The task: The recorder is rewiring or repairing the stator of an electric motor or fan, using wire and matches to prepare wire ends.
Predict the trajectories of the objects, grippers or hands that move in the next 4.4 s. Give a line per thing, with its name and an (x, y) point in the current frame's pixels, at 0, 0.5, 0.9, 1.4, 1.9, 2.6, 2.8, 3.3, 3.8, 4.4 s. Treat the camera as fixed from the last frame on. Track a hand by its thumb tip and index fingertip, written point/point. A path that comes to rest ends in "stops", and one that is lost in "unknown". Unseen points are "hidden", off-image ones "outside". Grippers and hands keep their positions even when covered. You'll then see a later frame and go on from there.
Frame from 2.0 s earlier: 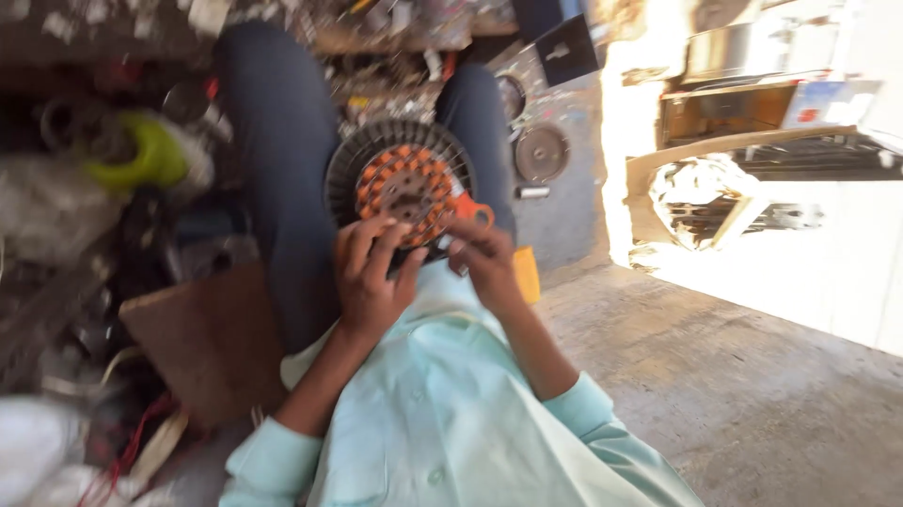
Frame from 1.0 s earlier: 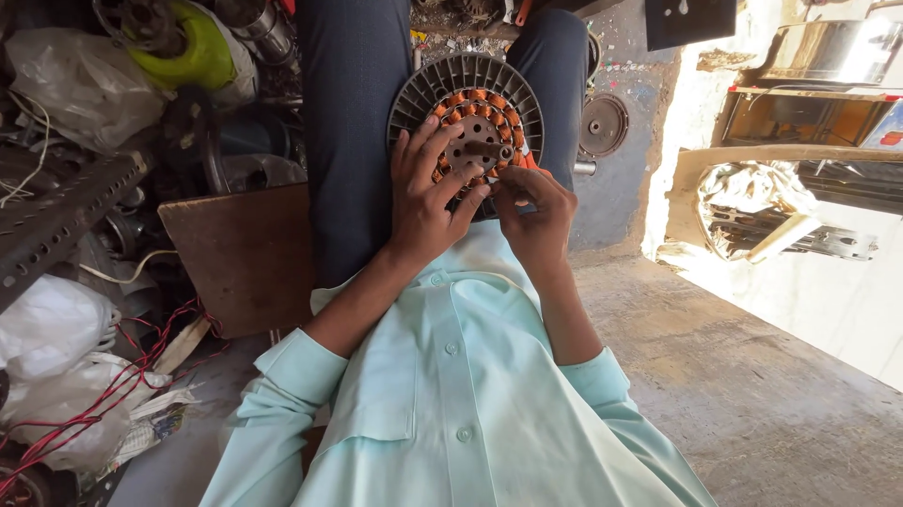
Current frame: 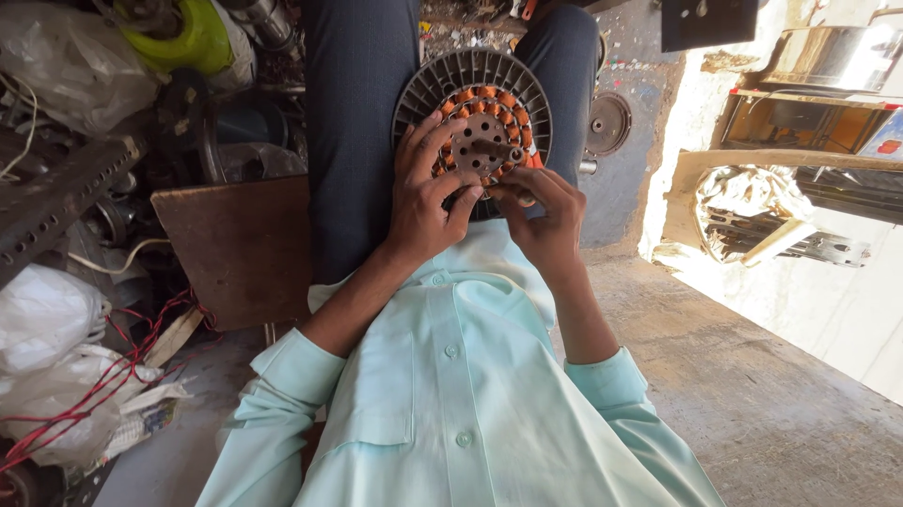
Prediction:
round stator with copper windings: (481, 139) (482, 137) (475, 139) (477, 138) (470, 139) (468, 144) (458, 143) (458, 129) (472, 176) (439, 148)
small yellow matchbox: hidden hidden hidden hidden hidden hidden hidden hidden outside (526, 18)
left hand: (480, 188)/(474, 186) (481, 186)/(476, 184) (480, 180)/(472, 176) (459, 181)/(445, 160) (475, 206)/(469, 204) (460, 176)/(450, 152) (466, 180)/(456, 166) (462, 185)/(452, 171) (476, 191)/(471, 161) (366, 118)/(390, 110)
right hand: (497, 189)/(502, 174) (498, 192)/(497, 176) (501, 191)/(502, 176) (496, 178)/(498, 172) (489, 173)/(498, 150) (505, 167)/(512, 155) (512, 178)/(518, 165) (516, 171)/(521, 161) outside (533, 20)/outside

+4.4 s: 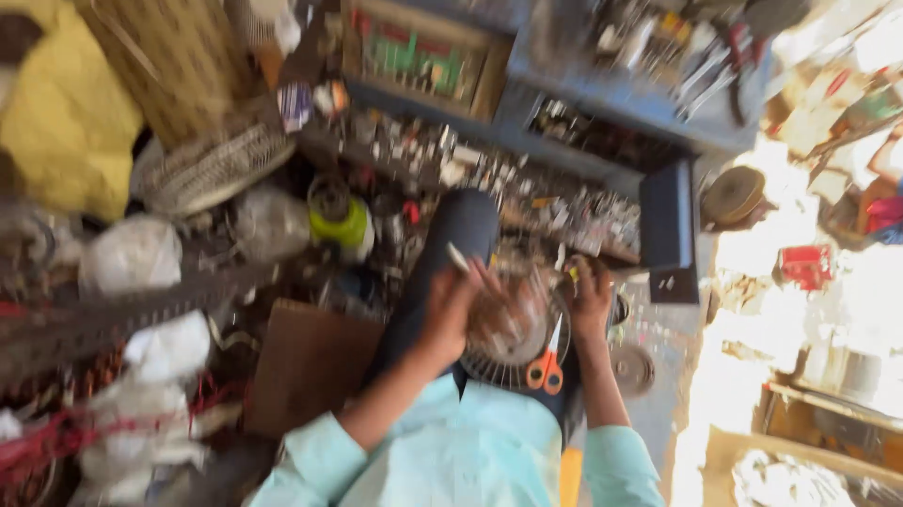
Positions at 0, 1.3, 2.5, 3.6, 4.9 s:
round stator with copper windings: (508, 310) (473, 309) (481, 332) (480, 340) (473, 315)
small yellow matchbox: (574, 272) (589, 293) hidden hidden (647, 447)
left hand: (475, 277)/(487, 279) (428, 301)/(464, 287) (429, 287)/(479, 281) (423, 291)/(445, 305) (430, 287)/(470, 278)
right hand: (578, 275)/(587, 256) (577, 297)/(595, 278) (548, 459)/(526, 436) (459, 502)/(456, 505) (650, 461)/(640, 437)

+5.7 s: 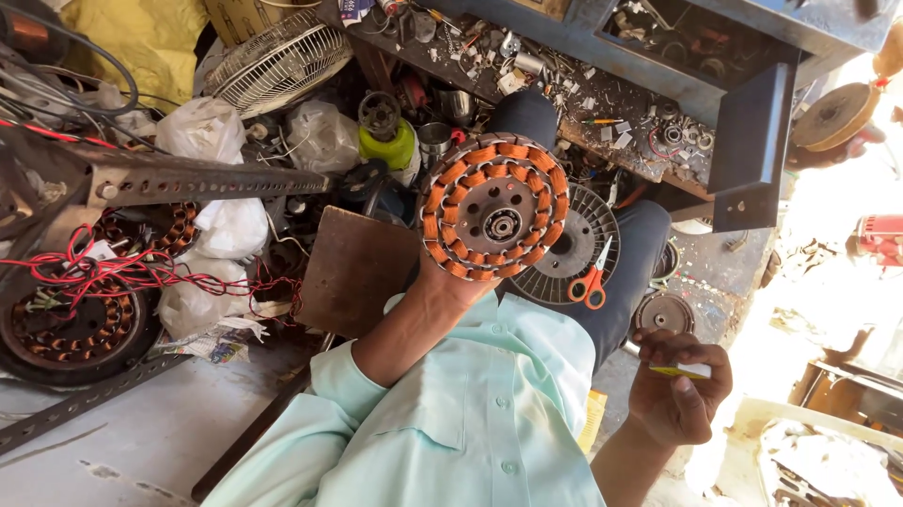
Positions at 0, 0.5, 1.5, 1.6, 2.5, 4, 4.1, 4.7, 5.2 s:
round stator with copper windings: (495, 207) (497, 207) (542, 227) (542, 225) (562, 228) (575, 235) stops
small yellow matchbox: (681, 370) (684, 371) (675, 351) (671, 346) (603, 295) (503, 259) (504, 258) (492, 234) (494, 236)
left hand: (456, 172)/(506, 166) (457, 170)/(507, 165) (523, 188)/(529, 199) (563, 221)/(555, 214) (546, 271)/(546, 254) (487, 241)/(510, 242) (484, 240)/(505, 237) (483, 249)/(483, 230) (484, 255)/(487, 241)
right hand: (681, 383)/(678, 361) (681, 385)/(680, 363) (709, 371)/(693, 331) (696, 363)/(689, 325) (587, 271)/(588, 271) (510, 260)/(516, 248) (511, 251)/(513, 242) (515, 253)/(522, 238) (509, 265)/(518, 253)

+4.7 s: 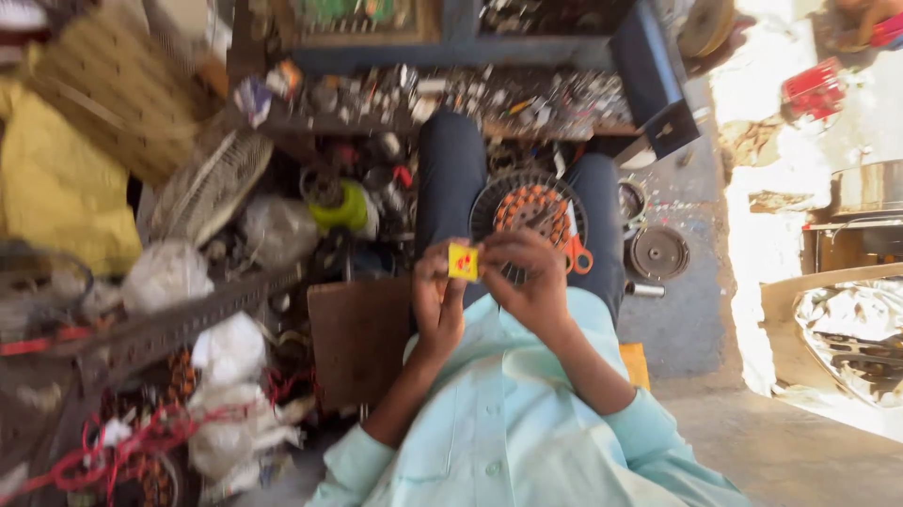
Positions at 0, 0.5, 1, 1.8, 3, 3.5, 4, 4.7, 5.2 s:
small yellow matchbox: (463, 261) (462, 255) (456, 241) (471, 256) (449, 255) (458, 237) (454, 252) stops
matchstick: hidden hidden (500, 264) hidden (575, 253) (557, 253) (542, 254) (548, 254) (550, 253)
left hand: (460, 278)/(452, 262) (464, 282)/(460, 269) (450, 260)/(443, 237) (487, 287)/(476, 242) (456, 248)/(460, 236) (499, 212)/(494, 185) (587, 202)/(588, 237) stops
right hand: (487, 266)/(485, 251) (488, 280)/(489, 265) (511, 275)/(517, 265) (532, 276)/(522, 264) (578, 264)/(585, 256) (558, 259)/(579, 264) (550, 263)/(569, 270) stops

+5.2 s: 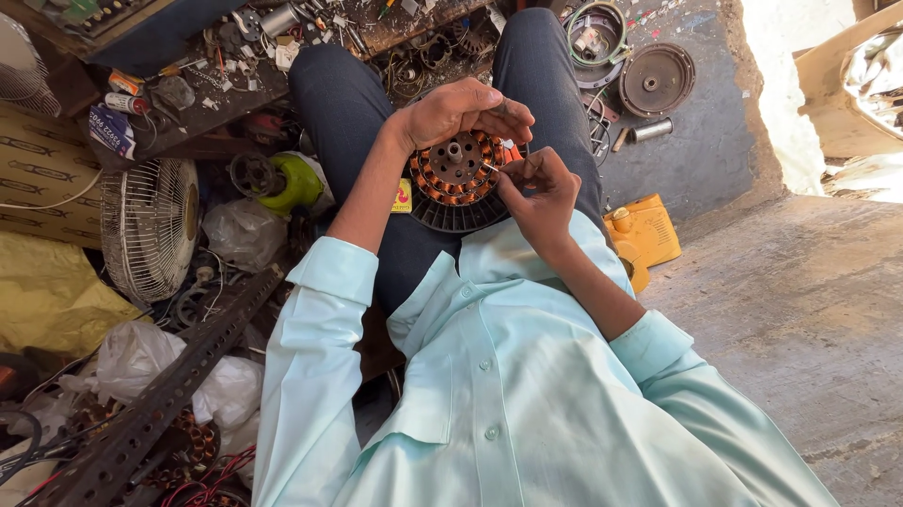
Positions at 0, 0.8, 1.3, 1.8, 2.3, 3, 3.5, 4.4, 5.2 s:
left hand: (497, 99)/(527, 122) (496, 101)/(527, 123) (497, 102)/(528, 124) (501, 100)/(531, 124) (501, 98)/(531, 122) (501, 95)/(533, 118) (499, 93)/(530, 117) (495, 93)/(527, 116) (487, 78)/(522, 106)

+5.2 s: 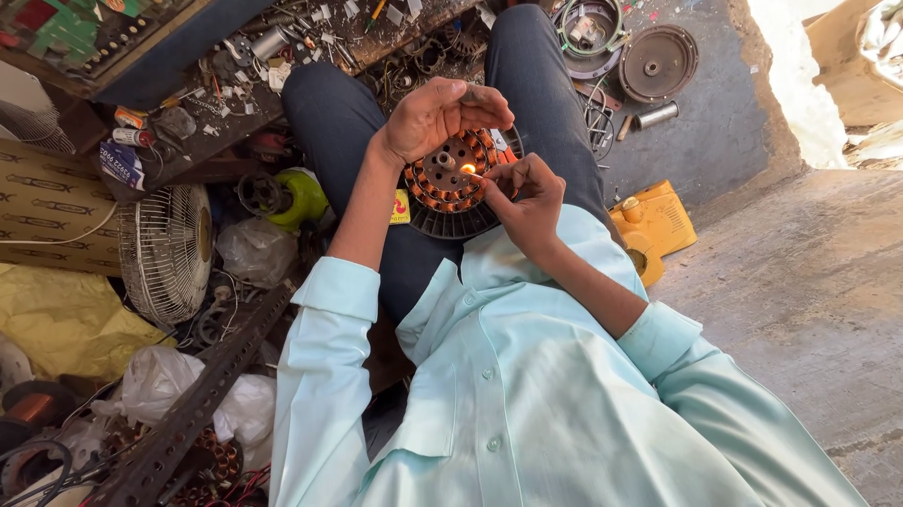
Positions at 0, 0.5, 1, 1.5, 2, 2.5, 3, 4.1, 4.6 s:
matchstick: (474, 175) (480, 178) (477, 175) (495, 188) (487, 180) (484, 180) (483, 181) (469, 190) (476, 181)
left hand: (461, 81)/(500, 106) (460, 88)/(500, 110) (457, 178)/(459, 157) (458, 174)/(452, 148) (442, 166)/(450, 151) (438, 160)/(450, 152) (359, 172)/(383, 167) (307, 212)/(338, 203) (306, 213)/(338, 204)
right hand: (487, 178)/(520, 189) (490, 182)/(522, 194) (488, 184)/(501, 188) (507, 191)/(526, 200) (493, 185)/(516, 200) (496, 187)/(520, 208) (495, 188)/(523, 211) (478, 196)/(515, 215) (485, 187)/(517, 207)

